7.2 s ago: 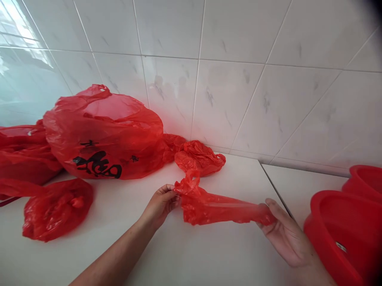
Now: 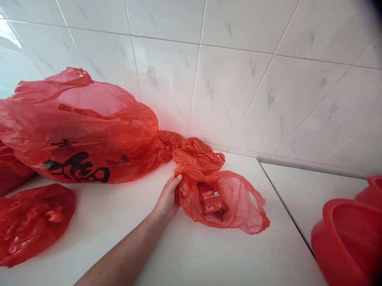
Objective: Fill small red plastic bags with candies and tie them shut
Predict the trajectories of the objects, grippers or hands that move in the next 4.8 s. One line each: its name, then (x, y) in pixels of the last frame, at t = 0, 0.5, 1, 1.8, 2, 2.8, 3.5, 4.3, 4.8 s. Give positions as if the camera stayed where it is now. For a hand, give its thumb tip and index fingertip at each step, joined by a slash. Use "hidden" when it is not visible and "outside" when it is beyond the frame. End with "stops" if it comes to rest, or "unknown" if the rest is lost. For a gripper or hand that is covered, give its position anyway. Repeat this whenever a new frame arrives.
small red plastic bag: (220, 202) (221, 203) (219, 203) (214, 176) (213, 167) (208, 182) (207, 186) (204, 185) (208, 197)
left hand: (183, 176)/(188, 172) (183, 176)/(187, 172) (184, 177)/(188, 172) (177, 153)/(175, 151) (173, 143)/(170, 141) (205, 156)/(205, 147) (198, 160)/(194, 164) (185, 185)/(178, 188) (209, 216)/(209, 174)

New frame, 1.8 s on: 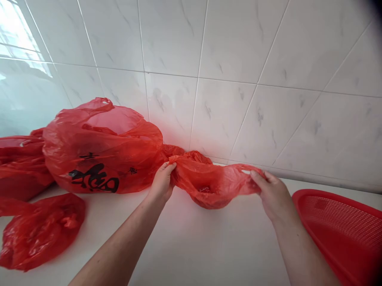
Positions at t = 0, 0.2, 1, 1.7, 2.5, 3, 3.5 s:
small red plastic bag: (212, 184) (210, 176) (207, 189) (206, 193) (204, 193) (208, 205) (133, 214)
left hand: (180, 164)/(178, 163) (177, 155)/(174, 154) (204, 166)/(204, 159) (198, 170)/(195, 174) (187, 193)/(180, 196) (210, 224)/(208, 184) (117, 210)/(134, 202)
right hand: (252, 173)/(250, 176) (256, 151)/(256, 154) (203, 164)/(199, 167) (207, 178)/(203, 178) (214, 174)/(212, 172) (203, 180)/(202, 181) (197, 185)/(196, 178)

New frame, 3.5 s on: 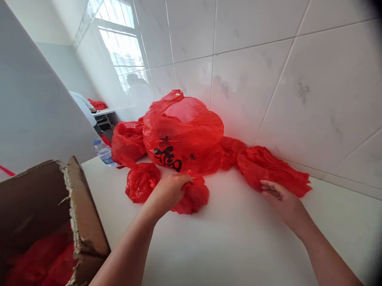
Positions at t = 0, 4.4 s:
left hand: (180, 187)/(192, 185) (263, 187)/(262, 194)
right hand: (264, 191)/(261, 182) outside/(366, 264)

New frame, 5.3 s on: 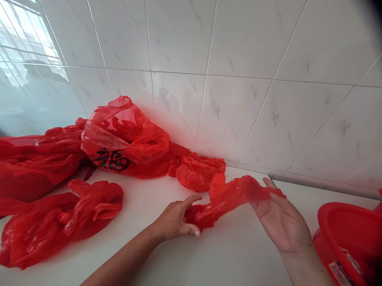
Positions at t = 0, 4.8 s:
small red plastic bag: (230, 199) (208, 214)
left hand: (200, 236)/(203, 202) (179, 197)/(182, 186)

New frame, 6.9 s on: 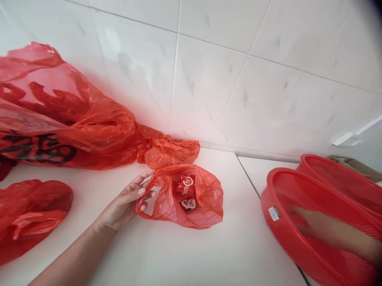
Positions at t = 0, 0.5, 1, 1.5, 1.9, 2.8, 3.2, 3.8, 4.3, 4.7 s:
small red plastic bag: (182, 197) (180, 195) (184, 197) (183, 200) (183, 201) (174, 202) (181, 196) (190, 170) (190, 188) (192, 192)
red and gold wrapped candy: hidden hidden (279, 184) (217, 206) (171, 221) (171, 221) (171, 221) hidden hidden hidden
dark red wrapped candy: hidden hidden (226, 203) (226, 203) (225, 206) (178, 186) (178, 186) hidden hidden hidden
left hand: (147, 189)/(152, 172) (148, 187)/(152, 172) (149, 189)/(157, 174) (147, 192)/(155, 173) (146, 191)/(154, 172) (145, 191)/(153, 172) (144, 180)/(149, 162) (136, 119)/(131, 120) (182, 150)/(192, 142) (199, 166)/(195, 155)

